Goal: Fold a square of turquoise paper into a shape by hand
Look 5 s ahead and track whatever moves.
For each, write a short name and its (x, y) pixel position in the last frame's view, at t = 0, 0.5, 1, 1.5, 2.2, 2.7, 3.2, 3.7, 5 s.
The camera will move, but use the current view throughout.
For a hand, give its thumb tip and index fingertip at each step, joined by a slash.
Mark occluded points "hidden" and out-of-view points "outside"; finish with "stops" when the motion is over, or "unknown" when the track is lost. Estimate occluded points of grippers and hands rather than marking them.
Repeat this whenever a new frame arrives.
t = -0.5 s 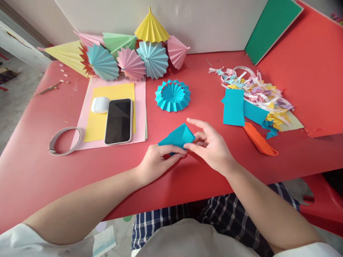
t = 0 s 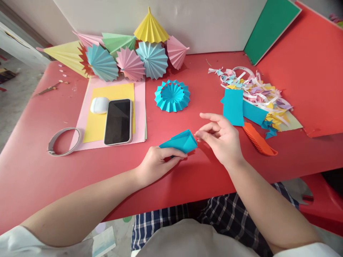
folded turquoise paper: (181, 143) (181, 142) (181, 138) (186, 130) (184, 134) (191, 151) stops
left hand: (181, 156)/(187, 158) (182, 158)/(189, 158) (179, 153)/(185, 152) (177, 145)/(179, 142) (178, 150)/(181, 143) (169, 146)/(172, 142) (182, 166)/(185, 159) (185, 186)/(186, 160) (185, 169)/(182, 156)
right hand: (199, 130)/(200, 114) (185, 147)/(184, 145) (186, 146)/(185, 133) (192, 137)/(193, 114) (199, 135)/(202, 106) (191, 150)/(184, 130) (193, 149)/(186, 138) (191, 158)/(184, 145) (192, 160)/(183, 145)

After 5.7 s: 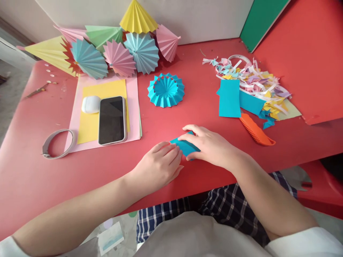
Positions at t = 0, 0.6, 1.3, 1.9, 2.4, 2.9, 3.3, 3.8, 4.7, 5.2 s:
left hand: (182, 164)/(184, 155) (187, 182)/(184, 158) (186, 188)/(187, 158) (186, 174)/(183, 155) (190, 186)/(185, 158) (190, 181)/(184, 156) (189, 179)/(184, 157) (188, 185)/(184, 156) stops
right hand: (187, 155)/(180, 140) (190, 151)/(180, 140) (191, 154)/(178, 137) (186, 136)/(186, 136) (191, 142)/(187, 146) (192, 149)/(184, 147) (196, 150)/(186, 148) stops

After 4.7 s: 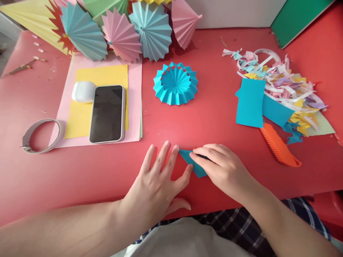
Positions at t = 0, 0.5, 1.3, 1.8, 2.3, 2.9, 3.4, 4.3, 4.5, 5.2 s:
right hand: (203, 161)/(192, 155) (204, 161)/(192, 155) (204, 157)/(195, 155) (204, 157)/(194, 156) (208, 158)/(196, 156) (209, 157)/(196, 153) (212, 159)/(204, 154) (209, 161)/(204, 154) (208, 161)/(204, 154) (206, 160)/(196, 153)

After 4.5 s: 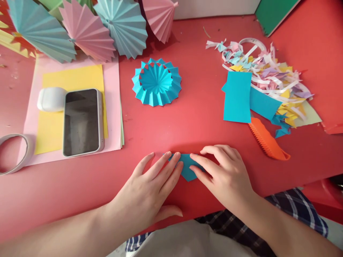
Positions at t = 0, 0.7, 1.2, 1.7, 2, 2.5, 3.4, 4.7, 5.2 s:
folded turquoise paper: (188, 166) (186, 166) (190, 166) (187, 167) (187, 166) (187, 165) (183, 168) (182, 160) (196, 163)
left hand: (184, 211)/(183, 167) (184, 213)/(182, 167) (183, 210)/(183, 167) (183, 208)/(181, 166) (184, 206)/(180, 165) (171, 170)/(167, 144) (168, 165)/(169, 165) (166, 156)/(168, 143) (175, 156)/(176, 153)
right hand: (197, 164)/(192, 157) (194, 163)/(184, 156) (201, 160)/(200, 155) (192, 161)/(190, 157) (193, 161)/(192, 154) (192, 158)/(193, 156) (196, 155)/(196, 160) (189, 148)/(188, 151) (203, 146)/(201, 150)

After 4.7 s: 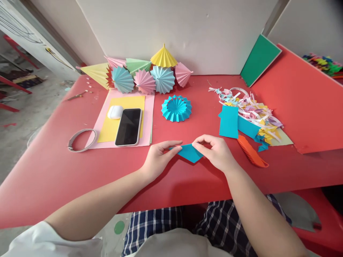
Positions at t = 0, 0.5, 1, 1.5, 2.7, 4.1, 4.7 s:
folded turquoise paper: (190, 152) (199, 150) (197, 141) (197, 146) (189, 145) (183, 143) (185, 147)
left hand: (181, 148)/(181, 143) (187, 145)/(187, 146) (189, 146)/(188, 147) (196, 155)/(195, 165) (188, 150)/(188, 139) (187, 149)/(187, 145) (186, 146)/(179, 157)
right hand: (195, 143)/(194, 147) (202, 139)/(202, 144) (197, 143)/(198, 122) (197, 140)/(199, 120) (196, 142)/(189, 145) (195, 142)/(195, 142) (190, 146)/(191, 146)

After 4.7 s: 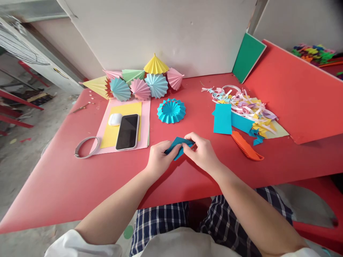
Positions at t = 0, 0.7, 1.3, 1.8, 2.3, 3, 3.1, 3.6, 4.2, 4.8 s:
folded turquoise paper: (178, 146) (178, 145) (177, 147) (179, 146) (182, 146) (178, 145) (179, 145) (180, 147) (180, 140) (176, 136)
left hand: (180, 145)/(173, 156) (175, 143)/(167, 156) (176, 145)/(175, 152) (173, 144)/(168, 155) (176, 145)/(170, 155) (174, 141)/(166, 153) (171, 141)/(168, 153) (174, 143)/(174, 154) (169, 140)/(173, 133) (161, 134)/(162, 121)
right hand: (183, 144)/(184, 144) (192, 138)/(188, 137) (183, 143)/(184, 143) (185, 141)/(186, 141) (183, 142)/(187, 142) (187, 140)/(183, 139) (186, 139)/(184, 138) (184, 141)/(185, 142) (189, 143)/(183, 137) (188, 142)/(181, 134)

